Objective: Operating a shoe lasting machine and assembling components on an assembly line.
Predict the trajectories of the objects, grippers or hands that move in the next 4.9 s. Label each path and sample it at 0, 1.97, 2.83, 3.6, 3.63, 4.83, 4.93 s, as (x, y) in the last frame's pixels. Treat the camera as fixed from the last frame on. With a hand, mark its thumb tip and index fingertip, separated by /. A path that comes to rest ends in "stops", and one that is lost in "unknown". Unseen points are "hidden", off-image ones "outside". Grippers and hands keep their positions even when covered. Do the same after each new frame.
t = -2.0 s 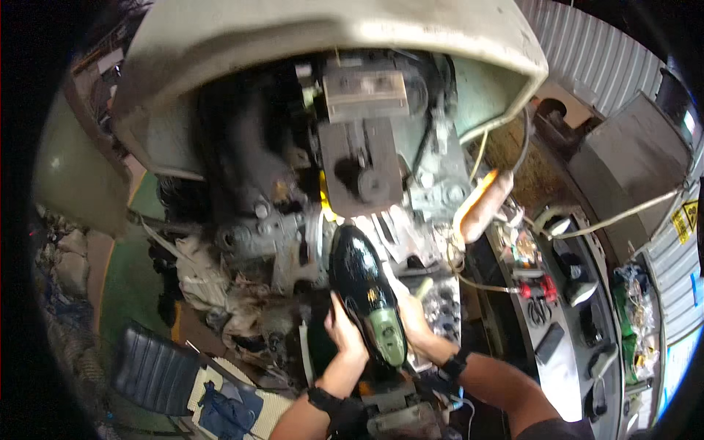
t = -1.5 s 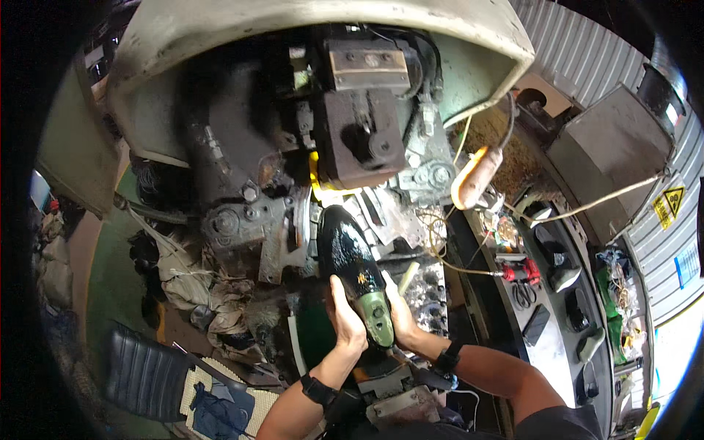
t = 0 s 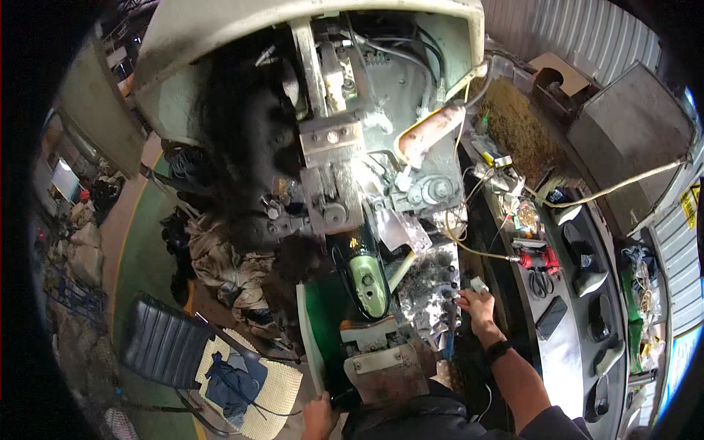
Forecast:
black leather shoe upper: (597, 399) (597, 399) (620, 379) (571, 416) (567, 424) (550, 397) (546, 400)
green shoe last: (608, 357) (608, 357) (608, 357) (534, 399) (532, 400) (509, 414) (506, 418)
left hand: (338, 413)/(327, 401) (509, 371)/(516, 356) (492, 369)/(489, 357) (560, 404)/(557, 405) (557, 405)/(556, 403) (573, 369)/(568, 365) (572, 370)/(567, 366)
right hand: (468, 290)/(467, 289) outside (598, 373)/(608, 375) (564, 422)/(567, 425) (564, 432)/(566, 434) (529, 422)/(554, 421) (527, 422)/(554, 418)

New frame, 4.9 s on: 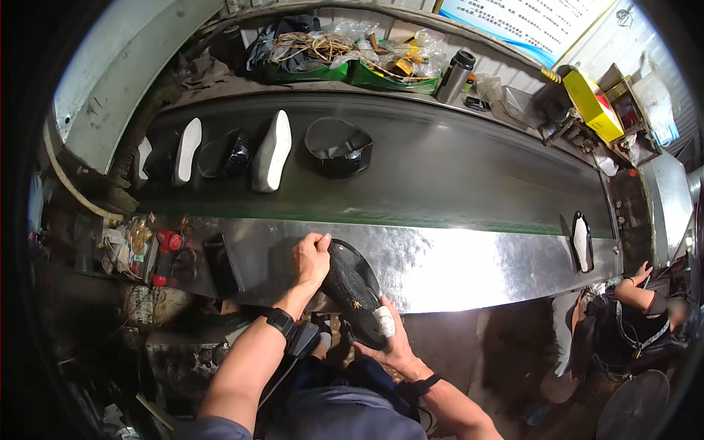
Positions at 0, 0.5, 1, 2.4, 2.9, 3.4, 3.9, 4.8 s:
black leather shoe upper: (354, 288) (355, 290) (293, 325) (145, 437) (154, 433) (151, 433) outside outside
green shoe last: (368, 321) (369, 323) (341, 361) outside outside outside outside outside
left hand: (329, 234)/(321, 237) (351, 249)/(328, 243) (243, 291)/(232, 298) outside outside outside outside outside
right hand: (357, 344)/(378, 303) (369, 345)/(374, 304) (307, 324)/(317, 303) (146, 433)/(144, 431) (148, 428)/(151, 427) (150, 429)/(151, 427) outside (145, 389)/(152, 387)

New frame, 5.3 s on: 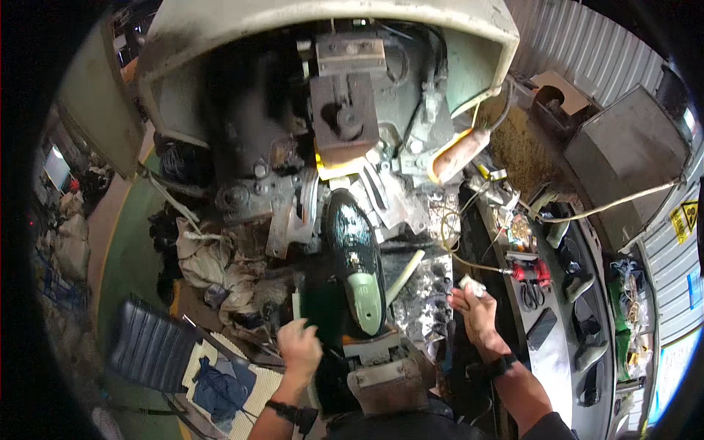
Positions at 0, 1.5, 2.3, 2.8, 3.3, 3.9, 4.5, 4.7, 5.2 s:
glossy black shoe on green last: hidden (442, 365) outside stops
black leather shoe upper: (591, 387) (591, 387) (591, 387) (591, 404) (563, 432) (569, 436) (553, 415) (544, 413) (542, 408)
green shoe last: (590, 355) (590, 355) (590, 355) (590, 355) (588, 367) (565, 407) (539, 429) (529, 432) (530, 430)
left hand: (306, 338)/(306, 329) (424, 312)/(436, 305) (497, 380)/(501, 373) (539, 375)/(537, 370) (572, 383)/(587, 361) (541, 433)/(539, 436) (572, 392)/(568, 388) (563, 389)/(558, 385) (558, 392)/(555, 384)
right hand: (467, 286)/(460, 287) (473, 435)/(519, 384) (571, 436)/(562, 439) (591, 419)/(588, 419) outside outside (530, 429)/(550, 436) (525, 431)/(544, 435) (525, 432)/(545, 428)

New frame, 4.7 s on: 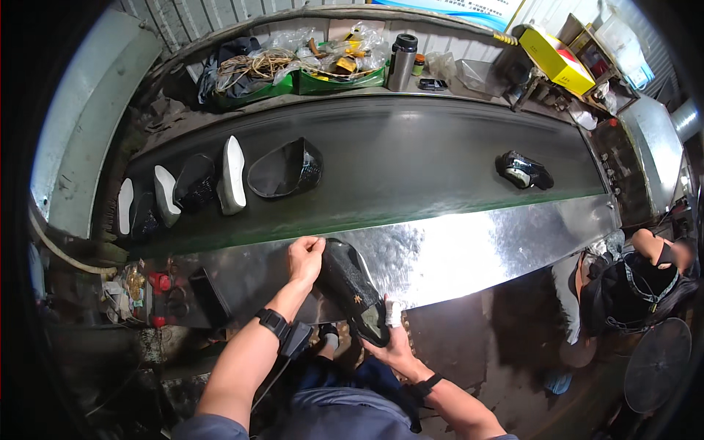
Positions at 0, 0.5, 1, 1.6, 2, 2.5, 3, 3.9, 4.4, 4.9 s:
black leather shoe upper: (352, 284) (337, 295) (226, 401) outside outside outside outside outside stops
green shoe last: (371, 320) (364, 327) (265, 430) outside outside outside outside outside outside outside
left hand: (326, 237)/(322, 240) (325, 255)/(311, 254) (187, 372)/(182, 371) outside outside outside outside outside outside outside
right hand: (360, 337)/(389, 295) (361, 341)/(372, 301) (232, 385)/(239, 379) outside outside outside outside outside outside outside

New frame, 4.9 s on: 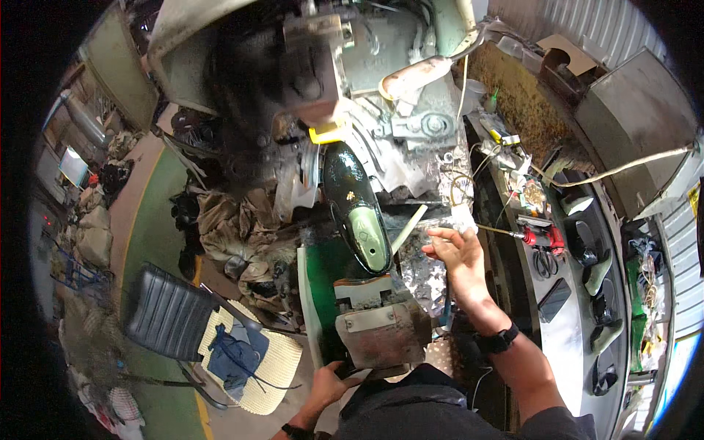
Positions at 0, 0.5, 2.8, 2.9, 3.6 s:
black leather shoe upper: hidden (302, 335) outside stops
green shoe last: hidden (318, 363) outside stops
black leather shoe upper: (604, 375) (604, 375) (573, 420) (570, 423) (562, 429)
green shoe last: (604, 338) (604, 338) (604, 338) (629, 354) (607, 393)
left hand: (355, 380)/(343, 369) (288, 361)/(292, 327) (583, 369)/(589, 353) (587, 370)/(594, 348) (564, 396)/(567, 400)
right hand: (436, 242)/(438, 233) (361, 366)/(349, 325) outside/(554, 438) outside outside

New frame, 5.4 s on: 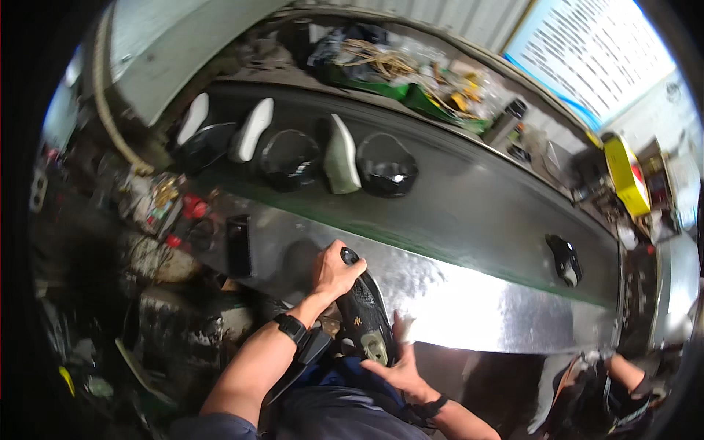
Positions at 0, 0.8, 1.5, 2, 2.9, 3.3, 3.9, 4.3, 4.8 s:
black leather shoe upper: (363, 305) (136, 390) (110, 397) (105, 385) (114, 378) stops
green shoe last: (374, 346) (186, 428) (141, 418) (126, 403) (141, 402) (137, 401) (136, 407) (135, 404) (139, 402)
left hand: (361, 261)/(344, 254) (93, 371)/(101, 382) (131, 427)/(131, 415) (113, 400)/(112, 389) (125, 399)/(125, 391) stops
right hand: (369, 354)/(398, 317) (145, 383)/(146, 382) (113, 391)/(114, 389) (109, 378)/(107, 374) (118, 372)/(122, 375) (114, 369)/(115, 369) (112, 375)/(112, 371) (112, 374)/(112, 372) (119, 369)/(121, 370)

